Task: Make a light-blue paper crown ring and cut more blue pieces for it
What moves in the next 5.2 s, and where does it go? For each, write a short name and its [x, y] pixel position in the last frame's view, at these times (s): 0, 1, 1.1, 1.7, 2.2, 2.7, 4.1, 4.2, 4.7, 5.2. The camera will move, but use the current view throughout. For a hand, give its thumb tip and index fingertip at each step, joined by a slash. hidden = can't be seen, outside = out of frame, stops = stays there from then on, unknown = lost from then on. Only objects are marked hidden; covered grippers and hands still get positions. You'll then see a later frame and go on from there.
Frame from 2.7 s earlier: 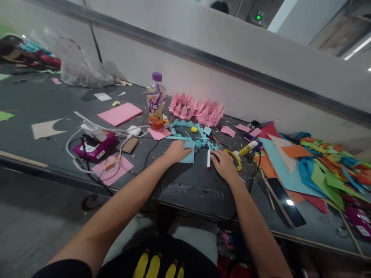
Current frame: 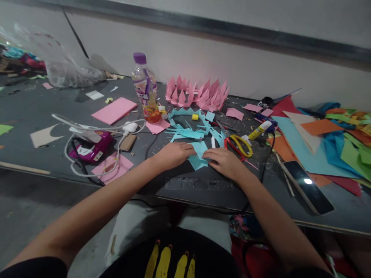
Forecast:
left hand: [188, 156]/[195, 157] [188, 161]/[192, 161] [185, 160]/[192, 160] [179, 155]/[191, 158] [186, 161]/[195, 161] [175, 157]/[188, 154] [190, 148]/[185, 151] [190, 148]/[185, 149] [188, 154]/[187, 154] [189, 155]/[190, 155]
right hand: [209, 161]/[200, 160] [211, 164]/[202, 166] [211, 165]/[202, 166] [211, 165]/[202, 166] [210, 166]/[203, 167] [210, 164]/[206, 165] [200, 151]/[203, 155] [201, 151]/[201, 154] [199, 154]/[194, 154] [199, 154]/[194, 154]

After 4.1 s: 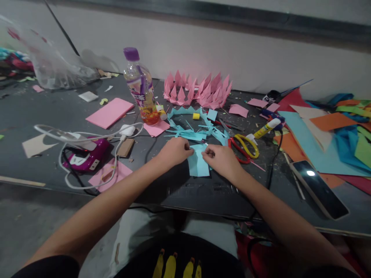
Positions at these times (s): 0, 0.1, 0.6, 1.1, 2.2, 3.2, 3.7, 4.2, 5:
light-blue paper square: [199, 169] [199, 169] [197, 168] [197, 167] [197, 166] [201, 168] [204, 166] [199, 166] [201, 162]
left hand: [192, 151]/[187, 154] [192, 151]/[187, 152] [190, 158]/[189, 158] [192, 160]/[193, 158] [191, 160]/[191, 161] [197, 164]/[197, 160] [203, 171]/[197, 158] [193, 180]/[191, 161] [199, 153]/[206, 147]
right hand: [203, 154]/[206, 158] [204, 154]/[204, 157] [202, 158]/[197, 158] [203, 158]/[196, 158] [202, 160]/[196, 160] [202, 161]/[198, 161] [202, 155]/[195, 151] [200, 158]/[193, 150] [207, 167]/[201, 169]

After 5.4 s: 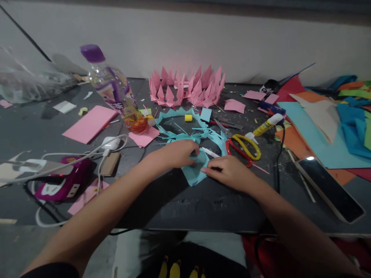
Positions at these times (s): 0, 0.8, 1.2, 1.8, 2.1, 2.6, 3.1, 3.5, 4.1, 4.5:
left hand: [193, 163]/[196, 157] [194, 165]/[188, 158] [195, 162]/[190, 161] [189, 167]/[182, 171] [187, 168]/[183, 165] [188, 170]/[189, 167] [189, 172]/[190, 173] [191, 175]/[191, 174] stops
right hand: [201, 170]/[212, 179] [208, 156]/[212, 158] [205, 159]/[207, 161] [199, 164]/[206, 168] [201, 163]/[201, 164] [200, 169]/[195, 170] [201, 171]/[195, 172] stops

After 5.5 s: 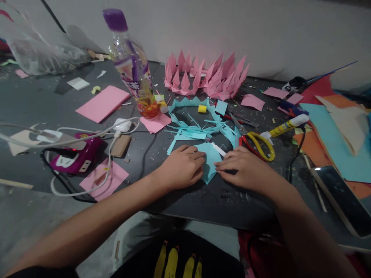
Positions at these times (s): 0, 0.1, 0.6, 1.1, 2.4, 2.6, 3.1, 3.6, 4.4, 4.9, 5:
light-blue paper square: [209, 159] [209, 158] [204, 157] [205, 158] [206, 159] [207, 159] [210, 154] [207, 156] [202, 155] stops
left hand: [203, 170]/[201, 167] [204, 170]/[201, 167] [201, 176]/[203, 166] [199, 171]/[198, 168] [201, 160]/[198, 158] [200, 159]/[200, 159] [206, 148]/[200, 145] [204, 160]/[202, 159] [191, 161]/[196, 164] [189, 166]/[188, 166] [189, 168]/[188, 168]
right hand: [218, 169]/[216, 176] [218, 169]/[216, 175] [207, 161]/[202, 158] [210, 158]/[204, 153] [208, 162]/[210, 161] [208, 163]/[210, 163] [219, 159]/[219, 149] [213, 162]/[211, 155] [206, 160]/[201, 160] [208, 165]/[202, 165] [208, 165]/[202, 165]

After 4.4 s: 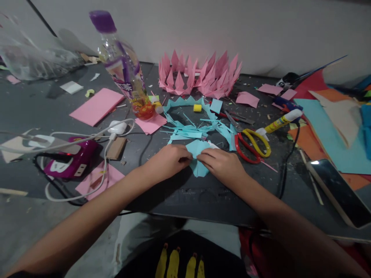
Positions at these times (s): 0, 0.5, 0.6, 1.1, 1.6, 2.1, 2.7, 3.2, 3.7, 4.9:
left hand: [187, 160]/[192, 163] [186, 165]/[185, 166] [186, 167]/[185, 167] [192, 180]/[193, 170] [197, 187]/[196, 171] [199, 186]/[197, 170] [194, 182]/[196, 173] [194, 170]/[196, 169] [199, 169]/[197, 169] [194, 165]/[196, 168]
right hand: [202, 159]/[197, 159] [204, 164]/[198, 164] [204, 164]/[199, 164] [203, 165]/[198, 165] [203, 165]/[199, 165] [204, 168]/[196, 165] [217, 157]/[208, 157] [216, 164]/[213, 164] [206, 169]/[203, 163] [201, 158]/[202, 161]

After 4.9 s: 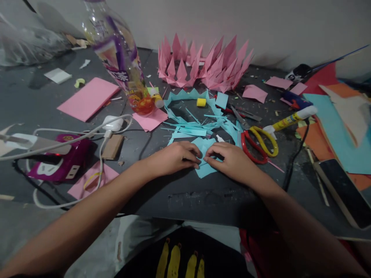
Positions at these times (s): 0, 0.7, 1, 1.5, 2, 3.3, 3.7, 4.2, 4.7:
light-blue paper square: [205, 168] [206, 169] [206, 169] [207, 169] [212, 167] [212, 166] [214, 166] [218, 163] [210, 168]
left hand: [198, 166]/[201, 169] [193, 176]/[193, 176] [196, 175]/[199, 169] [195, 178]/[198, 173] [204, 181]/[201, 172] [207, 182]/[204, 169] [206, 180]/[207, 167] [208, 177]/[206, 167] [204, 166]/[206, 165]
right hand: [205, 158]/[207, 161] [205, 157]/[206, 160] [205, 158]/[205, 160] [204, 157]/[206, 159] [207, 156]/[209, 154] [211, 154]/[214, 155] [212, 157]/[219, 155] [223, 153]/[222, 153] [215, 163]/[208, 160]

